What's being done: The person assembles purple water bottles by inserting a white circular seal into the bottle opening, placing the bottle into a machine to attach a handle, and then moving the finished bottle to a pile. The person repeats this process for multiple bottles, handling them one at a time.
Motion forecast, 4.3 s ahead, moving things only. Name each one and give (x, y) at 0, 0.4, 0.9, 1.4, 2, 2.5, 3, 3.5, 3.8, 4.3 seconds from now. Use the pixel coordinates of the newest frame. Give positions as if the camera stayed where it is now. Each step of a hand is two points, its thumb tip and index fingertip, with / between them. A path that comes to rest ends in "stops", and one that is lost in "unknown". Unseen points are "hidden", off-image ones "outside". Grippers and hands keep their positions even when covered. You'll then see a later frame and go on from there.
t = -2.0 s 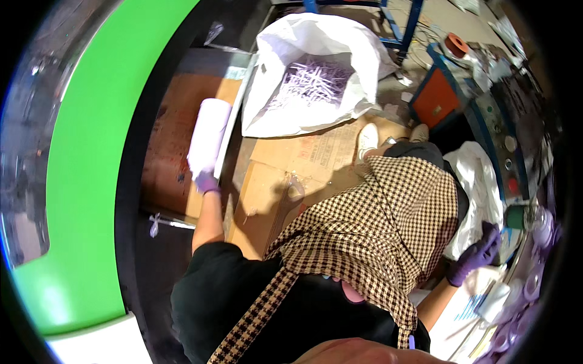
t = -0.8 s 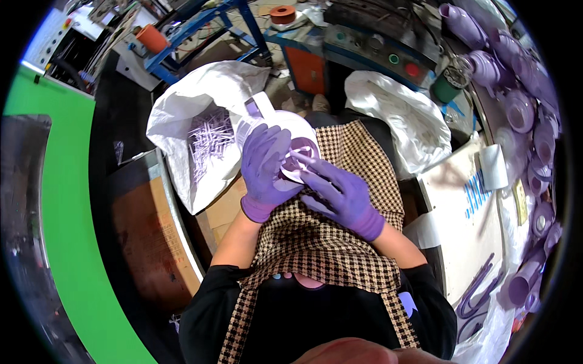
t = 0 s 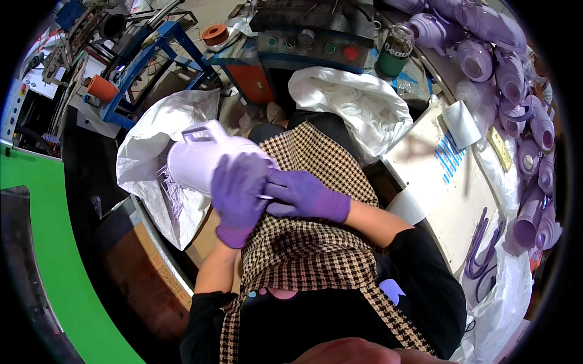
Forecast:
purple bottle with bear print: (211, 164) (164, 168) (214, 187) (213, 190) (208, 189) (204, 184) (217, 172) (283, 149) (276, 149) (281, 151)
white ring seal: hidden hidden hidden (287, 159) (243, 193) hidden hidden hidden hidden hidden
blue and white barcode sticker: hidden hidden hidden hidden hidden hidden hidden hidden (445, 175) (367, 117)
left hand: (266, 181)/(261, 165) (189, 168)/(157, 154) (235, 195)/(226, 186) (241, 201)/(230, 192) (256, 195)/(226, 179) (265, 199)/(242, 173) (251, 208)/(221, 187) (287, 246)/(299, 247) (290, 246)/(290, 248) (284, 241)/(300, 252)
right hand: (271, 209)/(255, 188) (370, 112)/(365, 104) (341, 106)/(336, 97) (290, 171)/(289, 166) (257, 203)/(244, 199) (268, 204)/(250, 198) (398, 163)/(395, 147) (438, 175)/(446, 165) (441, 178)/(446, 175) (375, 121)/(372, 115)

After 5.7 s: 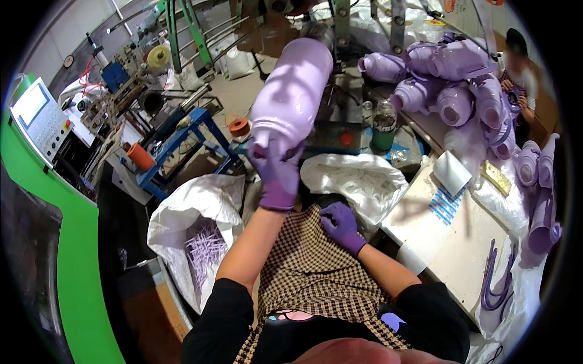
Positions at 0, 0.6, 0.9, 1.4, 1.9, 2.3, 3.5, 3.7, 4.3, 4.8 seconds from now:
purple bottle with bear print: (291, 93) (311, 54) (308, 55) (311, 58) (311, 58) (311, 58) (311, 58) (311, 58) (254, 128) (312, 242)
curved purple handle: hidden hidden hidden hidden hidden hidden (451, 204) (421, 215) (424, 203) (340, 82)
bunch of curved purple handles: (496, 282) (496, 282) (496, 282) (496, 282) (478, 256) (465, 246) stops
left hand: (283, 141)/(263, 128) (315, 79)/(286, 61) (307, 89)/(292, 60) (292, 189)/(291, 180) (309, 198)/(310, 192) (312, 196)/(313, 191) (326, 176)/(320, 160) (331, 99)/(308, 90) (190, 170)/(195, 157) (286, 168)/(300, 159)
right hand: (323, 219)/(324, 213) (323, 222)/(324, 217) (322, 220)/(323, 216) (449, 240)/(455, 230) (473, 234)/(483, 226) (474, 223)/(476, 212) (422, 238)/(419, 230) (393, 247)/(390, 236) (408, 235)/(405, 231) (370, 158)/(368, 135)

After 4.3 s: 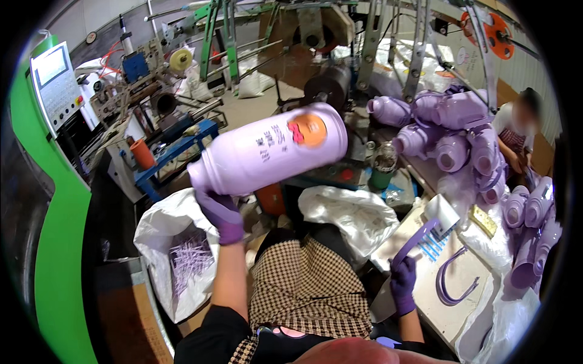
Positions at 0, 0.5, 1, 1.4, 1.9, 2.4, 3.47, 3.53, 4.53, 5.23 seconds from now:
purple bottle with bear print: (271, 150) (313, 263) (316, 260) (321, 261) (321, 258) (308, 261) (542, 197) (544, 193) (520, 207) hidden
purple bottle with rabbit print: hidden hidden hidden hidden hidden hidden hidden hidden (162, 323) (151, 340)
curved purple handle: (414, 239) (357, 122) (310, 137) (274, 278) (340, 139) (370, 241) (516, 281) (518, 279) hidden hidden
left hand: (201, 178)/(208, 166) (296, 192)/(308, 186) (298, 193)/(315, 192) (313, 196)/(326, 195) (291, 177)/(311, 170) (309, 229)/(307, 223) (271, 242)/(277, 238) (276, 244)/(281, 240) (299, 266)/(302, 263) (167, 355)/(167, 353)
right hand: (396, 268)/(394, 264) (373, 193)/(374, 172) (345, 167)/(334, 171) (320, 269)/(321, 256) (362, 182)/(350, 173) (357, 183)/(341, 174) (530, 260)/(531, 250) (535, 245)/(535, 237) (541, 212)/(543, 212) (430, 236)/(429, 222)

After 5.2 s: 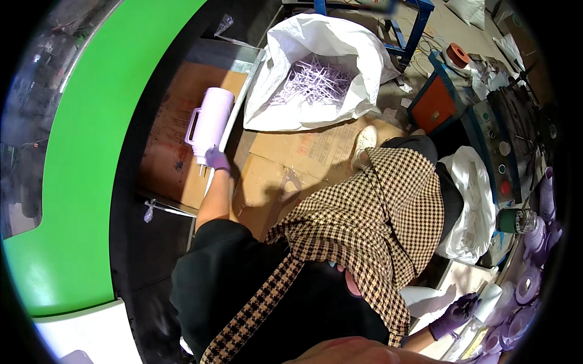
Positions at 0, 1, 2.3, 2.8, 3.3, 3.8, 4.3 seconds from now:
purple bottle with rabbit print: (211, 125) (333, 105) (413, 136) (394, 131) (410, 155) (426, 161) (433, 164)
left hand: (213, 145)/(215, 144) (338, 129)/(338, 120) (385, 140)/(390, 107) (374, 150)/(381, 141) (378, 174)/(381, 166) (390, 188)/(411, 151) (400, 188)/(415, 150)
right hand: (465, 302)/(477, 296) (428, 205)/(434, 188) (386, 208)/(407, 187) (457, 225)/(461, 226) (479, 218)/(476, 220) (393, 192)/(395, 183) (387, 203)/(389, 186)

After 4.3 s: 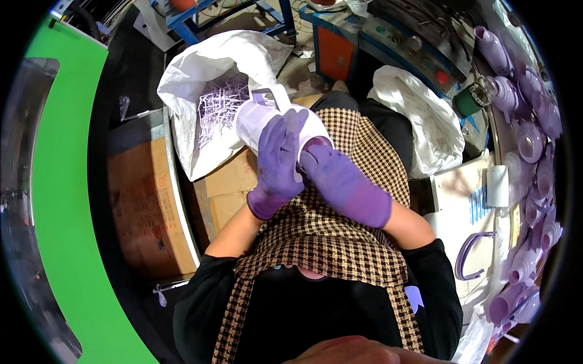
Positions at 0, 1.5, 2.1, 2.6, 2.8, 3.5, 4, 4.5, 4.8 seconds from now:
purple bottle with rabbit print: (273, 130) (348, 127) (336, 109) outside outside outside outside stops
blue and white barcode sticker: hidden (391, 90) (342, 48) hidden hidden hidden hidden hidden hidden
left hand: (315, 155)/(298, 115) (309, 190)/(330, 202) (303, 204)/(300, 179) (351, 22)/(324, 13) (444, 13)/(408, 3) (433, 5)/outside (374, 100)/(378, 87) (384, 100)/(385, 94) (384, 101)/(385, 95)
right hand: (313, 176)/(302, 162) (400, 87)/(399, 84) (411, 96)/(427, 97) (379, 133)/(389, 123) (383, 136)/(391, 131) (378, 133)/(384, 127) (381, 133)/(386, 129) stops

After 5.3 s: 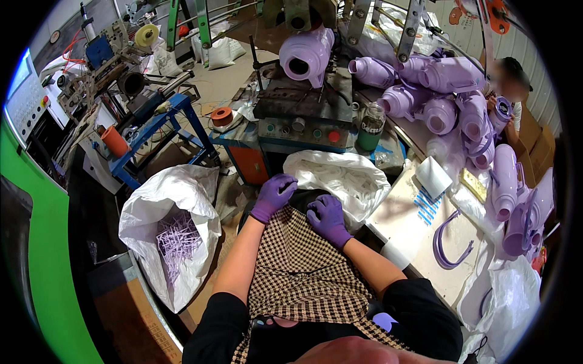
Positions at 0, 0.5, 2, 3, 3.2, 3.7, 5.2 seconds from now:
purple bottle with rabbit print: (306, 56) (306, 56) (269, 229) (298, 235) (299, 237) (296, 239) (307, 235)
curved purple handle: hidden hidden hidden (297, 96) (222, 203) (272, 90) (310, 102)
left hand: (296, 187)/(294, 180) (298, 187)/(297, 181) (206, 142)/(223, 136) (271, 158)/(286, 152) (281, 160)/(296, 159) (268, 158)/(282, 141) (278, 139)/(283, 138)
right hand: (310, 213)/(313, 208) (310, 213)/(313, 208) (444, 223)/(443, 220) (328, 141)/(317, 132) (303, 191)/(303, 180) (301, 150)/(307, 144) (332, 144)/(307, 145)

